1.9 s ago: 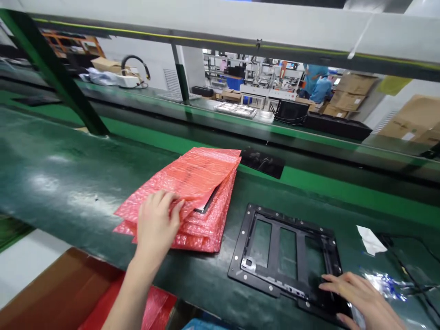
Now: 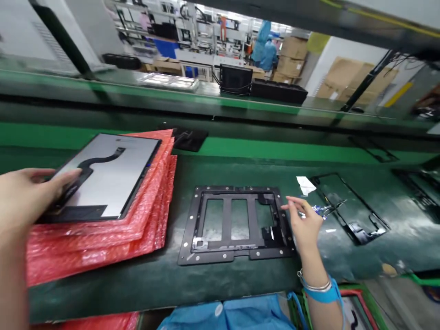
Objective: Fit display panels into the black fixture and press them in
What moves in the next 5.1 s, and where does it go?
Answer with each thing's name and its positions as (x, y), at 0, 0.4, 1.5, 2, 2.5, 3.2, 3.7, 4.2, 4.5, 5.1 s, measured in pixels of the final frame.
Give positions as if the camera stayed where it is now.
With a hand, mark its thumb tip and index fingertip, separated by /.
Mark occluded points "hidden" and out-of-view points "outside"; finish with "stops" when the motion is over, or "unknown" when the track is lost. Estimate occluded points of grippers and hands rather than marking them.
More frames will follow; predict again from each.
display panel with ribbon cable: hidden hidden (212, 213) (235, 220) (255, 225) (202, 236) (208, 231) (202, 227) (212, 225) (237, 216)
right hand: (290, 200)/(286, 200) (270, 215)/(266, 214) (317, 218)/(319, 223) unknown

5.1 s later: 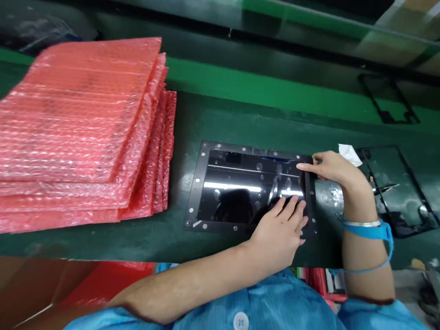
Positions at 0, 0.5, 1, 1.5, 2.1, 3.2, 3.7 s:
display panel with ribbon cable: (254, 190) (266, 195) (270, 191) (257, 187) (263, 143) (247, 56) (214, 57)
thin black plastic bezel: (388, 99) (388, 99) (388, 99) (388, 99) (388, 99) (388, 99) (308, 73)
left hand: (305, 242)/(305, 221) (269, 175)/(267, 155) (255, 155)/(260, 139) (221, 133)/(209, 150) (206, 122)/(207, 132) (217, 145)/(228, 152) (219, 156)/(223, 146)
right hand: (292, 167)/(316, 171) (311, 152)/(318, 166) (316, 152)/(311, 172) (318, 147)/(307, 167) (317, 161)/(309, 165) (294, 90)/(300, 91) (316, 103)/(319, 102)

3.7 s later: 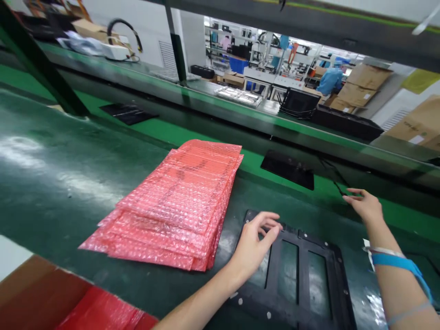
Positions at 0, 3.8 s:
thin black plastic bezel: (338, 180) (295, 270)
left hand: (281, 227)/(281, 219) (72, 328)/(62, 279)
right hand: (344, 195)/(346, 194) (336, 294)/(329, 282)

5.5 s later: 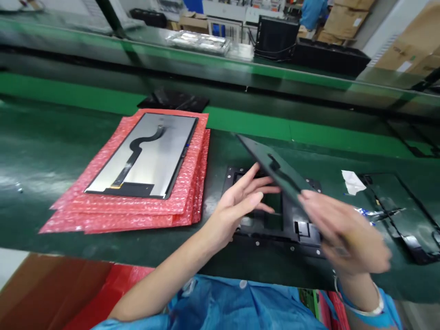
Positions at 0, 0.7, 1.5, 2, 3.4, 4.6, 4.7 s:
display panel with ribbon cable: (285, 179) (250, 220) (242, 218) (245, 214) (293, 206) (287, 100) (244, 114)
left hand: (265, 195)/(267, 167) (234, 222)/(233, 188) (233, 220)/(243, 207) (234, 218)/(242, 207) (288, 186)/(288, 175) (227, 163)/(229, 159) (229, 167)/(231, 162)
right hand: (310, 208)/(297, 189) (322, 208)/(324, 206) (326, 202)/(333, 193) (322, 202)/(328, 212) (323, 178)/(322, 190) (300, 117)/(299, 121) (314, 124)/(318, 126)

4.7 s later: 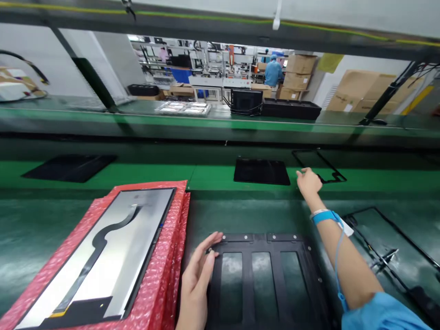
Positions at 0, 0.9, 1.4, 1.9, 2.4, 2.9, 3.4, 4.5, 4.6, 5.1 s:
display panel with ribbon cable: (113, 252) (129, 251) (142, 238) (116, 255) (170, 307) (221, 300) (201, 299) (318, 287) (312, 295) (292, 310)
thin black plastic bezel: (318, 166) (292, 257) (280, 277) (283, 271) (283, 271) (283, 271) (283, 271) hidden hidden hidden
left hand: (213, 250)/(216, 235) (108, 264)/(100, 242) (108, 249)/(93, 250) (66, 269)/(50, 291) outside/(102, 323) outside/(170, 314) (185, 315)/(185, 263) (212, 314)/(212, 268) (219, 319)/(216, 269) (223, 318)/(223, 274)
right hand: (294, 171)/(299, 171) (336, 304)/(319, 274) outside/(301, 321) (306, 328)/(292, 306) (256, 296)/(249, 292) (275, 275)/(274, 277) (372, 283)/(378, 289) (343, 277)/(341, 255) (331, 278)/(335, 268) (312, 284)/(320, 268)

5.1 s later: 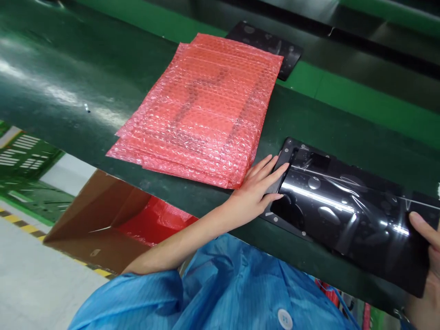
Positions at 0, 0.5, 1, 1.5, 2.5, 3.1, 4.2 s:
display panel with ribbon cable: (354, 220) (353, 216) (350, 210) (323, 198) (336, 198) (353, 194) (364, 60)
left hand: (279, 194)/(292, 166) (278, 194)/(294, 184) (280, 192)/(293, 183) (344, 241)/(360, 227) (362, 182)/(363, 153) (322, 127)/(300, 133) (324, 138)/(310, 133)
right hand: (397, 215)/(403, 209) (395, 204)/(403, 199) (400, 196)/(397, 208) (399, 185)/(408, 205) (396, 171)/(389, 186) outside/(395, 183) (412, 74)/(392, 78)

